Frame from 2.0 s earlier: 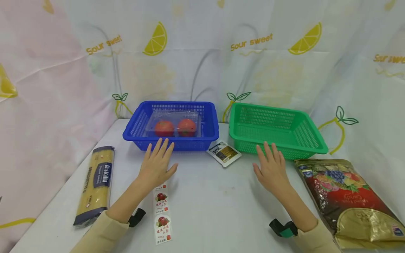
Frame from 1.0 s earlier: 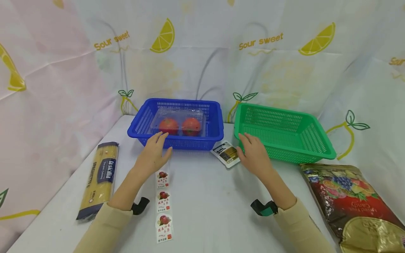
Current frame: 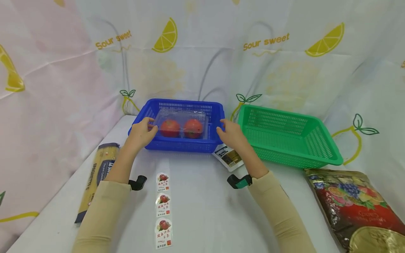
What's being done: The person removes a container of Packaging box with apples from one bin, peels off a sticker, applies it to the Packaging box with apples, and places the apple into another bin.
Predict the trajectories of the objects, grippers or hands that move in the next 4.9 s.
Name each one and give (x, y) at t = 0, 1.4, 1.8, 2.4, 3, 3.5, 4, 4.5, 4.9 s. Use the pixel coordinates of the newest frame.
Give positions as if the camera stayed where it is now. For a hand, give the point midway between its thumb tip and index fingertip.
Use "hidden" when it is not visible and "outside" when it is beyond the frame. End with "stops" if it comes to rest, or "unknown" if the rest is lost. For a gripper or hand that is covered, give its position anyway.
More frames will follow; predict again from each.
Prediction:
clear plastic box of apples: (181, 126) (181, 125) (181, 124) (181, 116) (186, 110) (194, 115) (204, 126) (213, 139) (223, 152)
left hand: (151, 123) (150, 125) (151, 123) (151, 115) (152, 106) (160, 113) (169, 125) (177, 140) (184, 158)
right hand: (215, 123) (201, 123) (200, 122) (201, 113) (208, 106) (219, 108) (232, 120) (244, 140) (255, 155)

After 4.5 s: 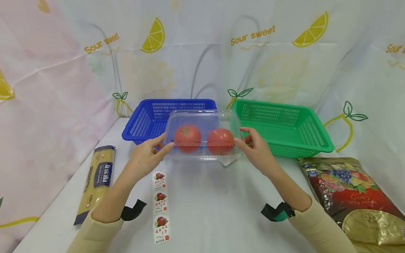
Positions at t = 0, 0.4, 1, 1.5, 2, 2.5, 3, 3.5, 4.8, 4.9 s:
clear plastic box of apples: (203, 135) (213, 148) (223, 169) (226, 179) stops
strip of apple stickers: (160, 199) (160, 199) (160, 199) (160, 199) (160, 199) (160, 199) (160, 199) (160, 199) (149, 195) (149, 194)
single apple label sticker: (159, 180) (159, 180) (159, 180) (159, 180) (159, 180) (159, 180) (159, 180) (159, 180) (160, 176) (161, 170)
left hand: (167, 139) (175, 155) (185, 174) (189, 183) (189, 187) (185, 198) (150, 184) (152, 186) (148, 184) (150, 181)
right hand: (233, 134) (244, 149) (255, 174) (255, 185) (255, 188) (259, 189) (262, 186) (257, 177) (206, 207) (206, 205)

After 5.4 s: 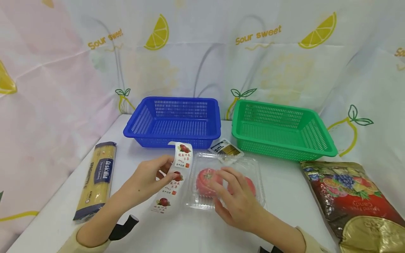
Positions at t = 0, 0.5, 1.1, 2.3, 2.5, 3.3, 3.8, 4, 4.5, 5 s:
strip of apple stickers: (175, 176) (198, 179) (205, 186) (182, 182) (177, 177) (159, 187) (155, 190) (154, 193) stops
single apple label sticker: (184, 155) (208, 169) (211, 178) (208, 195) (209, 196) (218, 189) (233, 169) (234, 163) (232, 158) (231, 158)
left hand: (174, 172) (197, 185) (199, 192) (173, 181) (168, 178) (151, 178) (147, 182) (145, 181) (151, 183) (199, 177)
right hand: (208, 190) (208, 181) (212, 190) (215, 196) (215, 197) (224, 190) (235, 172) (238, 168) (243, 163) (241, 161)

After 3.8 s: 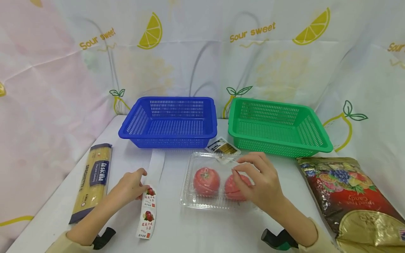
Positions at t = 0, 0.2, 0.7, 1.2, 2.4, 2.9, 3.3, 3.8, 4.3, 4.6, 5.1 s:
single apple label sticker: (228, 169) (230, 163) (228, 158) (227, 157) (222, 164) (222, 166) (222, 169) (221, 170) (221, 172) stops
left hand: (144, 183) (142, 182) (148, 184) (195, 176) (213, 165) (214, 171) (214, 172) (215, 171) (216, 168) (215, 170) (216, 174)
right hand: (232, 171) (234, 167) (239, 161) (238, 160) (226, 171) (226, 174) (225, 177) (225, 180) (223, 181) (221, 183) (222, 164)

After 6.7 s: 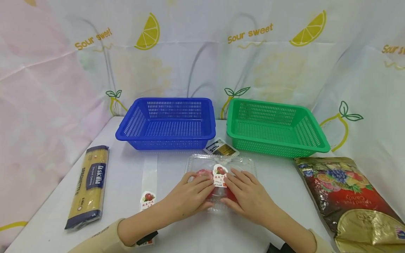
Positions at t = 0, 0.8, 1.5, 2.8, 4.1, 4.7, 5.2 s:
clear plastic box of apples: (220, 185) (220, 185) (220, 185) (222, 185) (246, 154) (259, 136) (266, 126)
single apple label sticker: (220, 176) (220, 176) (220, 176) (220, 176) (246, 144) (258, 124) (265, 114)
left hand: (211, 196) (198, 178) (182, 169) (186, 180) (207, 149) (220, 126) (229, 114)
right hand: (219, 191) (232, 177) (256, 162) (250, 177) (280, 151) (291, 133) (297, 124)

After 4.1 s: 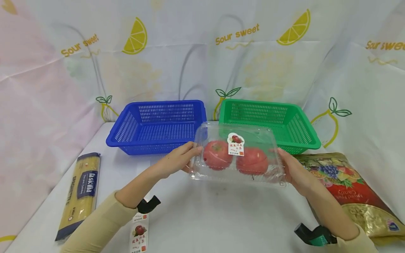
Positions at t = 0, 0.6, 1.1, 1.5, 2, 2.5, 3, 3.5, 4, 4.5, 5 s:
clear plastic box of apples: (237, 155) (249, 135) (255, 125) (259, 120) (260, 120) (261, 120) (262, 120) (263, 122) (262, 124) stops
single apple label sticker: (236, 144) (248, 123) (255, 113) (258, 108) (260, 109) (261, 109) (261, 110) (263, 113) (262, 116) (261, 119) (261, 121)
left hand: (198, 151) (211, 128) (220, 115) (225, 106) (228, 109) (231, 113) (234, 114) (236, 115) (237, 120) (240, 123) (240, 124)
right hand: (271, 150) (281, 132) (287, 122) (289, 116) (289, 116) (289, 116) (287, 117) (288, 119) (285, 122) (284, 124) (282, 127)

